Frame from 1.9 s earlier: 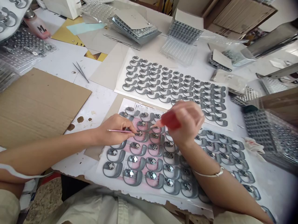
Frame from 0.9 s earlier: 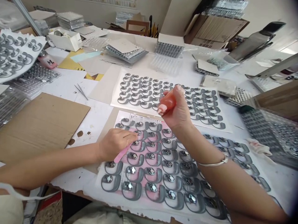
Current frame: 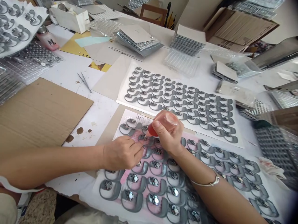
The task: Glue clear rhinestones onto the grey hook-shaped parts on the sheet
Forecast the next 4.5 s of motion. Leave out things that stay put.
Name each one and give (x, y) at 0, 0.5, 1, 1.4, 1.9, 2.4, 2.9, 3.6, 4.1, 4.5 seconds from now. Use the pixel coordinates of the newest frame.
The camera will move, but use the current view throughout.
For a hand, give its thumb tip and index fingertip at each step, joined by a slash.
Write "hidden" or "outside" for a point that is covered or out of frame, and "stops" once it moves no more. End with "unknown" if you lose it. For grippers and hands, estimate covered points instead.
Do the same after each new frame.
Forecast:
red squeeze glue bottle: (162, 125) (162, 125) (163, 125) (164, 126) (164, 127) (170, 128) (167, 128) (167, 129) (167, 132) (167, 134)
pink tweezers: (126, 173) (126, 174) (126, 174) (126, 174) (126, 174) (127, 173) (126, 173) (126, 166) (125, 153) (124, 147)
left hand: (143, 150)/(142, 150) (144, 150)/(140, 151) (143, 149)/(141, 150) (142, 150)/(142, 151) (144, 149)/(141, 150) (143, 150)/(141, 149) (142, 149)/(141, 149) (141, 149)/(141, 150) (139, 144)/(142, 144) (139, 143)/(144, 143)
right hand: (153, 121)/(155, 126) (153, 121)/(153, 127) (152, 122)/(154, 127) (153, 123)/(155, 128) (152, 124)/(155, 129) (159, 124)/(161, 128) (155, 125)/(158, 128) (153, 127)/(159, 129) (150, 130)/(157, 132) (150, 131)/(156, 133)

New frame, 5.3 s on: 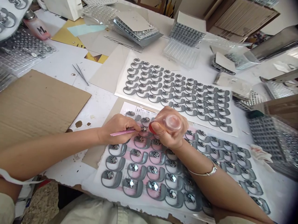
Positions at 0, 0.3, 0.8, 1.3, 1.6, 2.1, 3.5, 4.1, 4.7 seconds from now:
red squeeze glue bottle: (168, 124) (168, 123) (169, 122) (168, 124) (168, 125) (169, 125) (273, 83) (290, 84) (202, 83)
pink tweezers: (124, 133) (124, 132) (124, 133) (124, 133) (125, 132) (124, 133) (147, 116) (151, 105) (132, 106)
left hand: (139, 132)/(141, 132) (138, 133)/(141, 131) (138, 133)/(141, 131) (138, 132)/(141, 132) (139, 133)/(141, 132) (139, 132)/(141, 132) (148, 122)/(140, 122) (160, 106)/(152, 107) (150, 107)/(146, 106)
right hand: (152, 122)/(156, 123) (153, 121)/(157, 122) (153, 121)/(157, 123) (152, 123)/(156, 124) (153, 124)/(155, 125) (153, 124)/(156, 126) outside/(274, 81) outside/(275, 83) (224, 60)/(205, 77)

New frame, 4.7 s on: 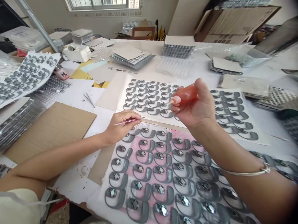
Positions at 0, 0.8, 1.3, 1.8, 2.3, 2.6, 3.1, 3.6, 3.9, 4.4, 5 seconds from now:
red squeeze glue bottle: (186, 95) (183, 99) (189, 97) (174, 99) (165, 110) (162, 112) (157, 115) (157, 116) (157, 116) (160, 114) (157, 115)
pink tweezers: (127, 122) (135, 124) (117, 107) (127, 135) (131, 146) (131, 148) (132, 157) stops
left hand: (142, 121)/(140, 120) (129, 128)/(125, 129) (129, 96)/(132, 103) (142, 131)/(145, 129) (144, 138)/(146, 136) (144, 136)/(142, 139) (143, 136)/(138, 143) stops
right hand: (197, 75)/(187, 90) (188, 84)/(188, 101) (201, 79)/(194, 96) (180, 82)/(179, 97) (165, 101)/(163, 111) (158, 105)/(158, 114) (149, 112)/(152, 118) (148, 113)/(152, 119) (147, 112)/(151, 118) (154, 109)/(155, 116) (149, 110)/(152, 118)

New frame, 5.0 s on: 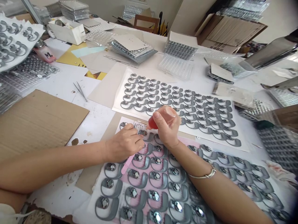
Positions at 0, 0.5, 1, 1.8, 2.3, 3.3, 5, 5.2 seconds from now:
red squeeze glue bottle: (161, 119) (161, 119) (162, 120) (165, 121) (164, 123) (163, 125) (214, 106) (202, 113)
pink tweezers: (128, 162) (127, 162) (128, 161) (128, 152) (127, 145) (125, 136) (124, 141) (140, 147)
left hand: (142, 139)/(135, 146) (142, 139)/(135, 146) (142, 139)/(136, 145) (144, 140)/(137, 143) (143, 138)/(139, 139) (142, 135)/(138, 136) (140, 138)/(137, 139) (155, 144)/(152, 145)
right hand: (154, 112)/(155, 121) (153, 113)/(155, 121) (154, 114)/(155, 121) (152, 118)/(158, 121) (151, 121)/(156, 123) (150, 122)/(154, 124) (234, 90)/(203, 104) (221, 92)/(206, 105)

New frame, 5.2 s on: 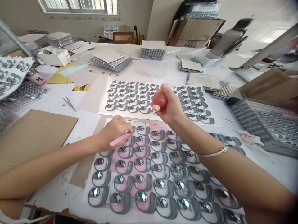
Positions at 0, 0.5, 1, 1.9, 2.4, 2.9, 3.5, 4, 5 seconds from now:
red squeeze glue bottle: (160, 100) (155, 107) (152, 112) (152, 113) (154, 110) (152, 111) (153, 112) (153, 112) (154, 114)
pink tweezers: (121, 138) (128, 149) (129, 154) (129, 154) (129, 154) (128, 154) (128, 153) (128, 153) (129, 151)
left hand: (132, 132)/(131, 134) (139, 131)/(136, 138) stops
right hand: (163, 82)/(163, 94) (150, 101)/(154, 110) (144, 107)/(148, 115) (143, 108)/(146, 116) (148, 104)/(150, 114) (145, 105)/(149, 115) (145, 108)/(148, 115) (145, 108)/(147, 115) (143, 114)/(148, 116)

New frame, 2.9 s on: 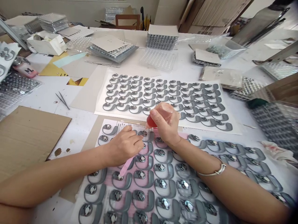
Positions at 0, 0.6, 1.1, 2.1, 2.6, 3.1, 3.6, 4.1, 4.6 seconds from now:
red squeeze glue bottle: (159, 116) (159, 117) (159, 117) (161, 121) (161, 124) stops
pink tweezers: (126, 166) (126, 165) (126, 165) (127, 163) (127, 161) (127, 155) (126, 145) (125, 141) (124, 140)
left hand: (141, 140)/(136, 147) (141, 139)/(135, 147) (142, 139)/(136, 147) (143, 141)/(135, 148) (143, 140)/(135, 148) (140, 140)/(137, 144) (139, 138)/(138, 142) (139, 137)/(139, 140) (139, 137)/(138, 139)
right hand: (150, 109)/(154, 121) (149, 111)/(152, 120) (149, 112)/(152, 119) (147, 119)/(153, 122) (146, 123)/(152, 123) (145, 124)/(152, 126) stops

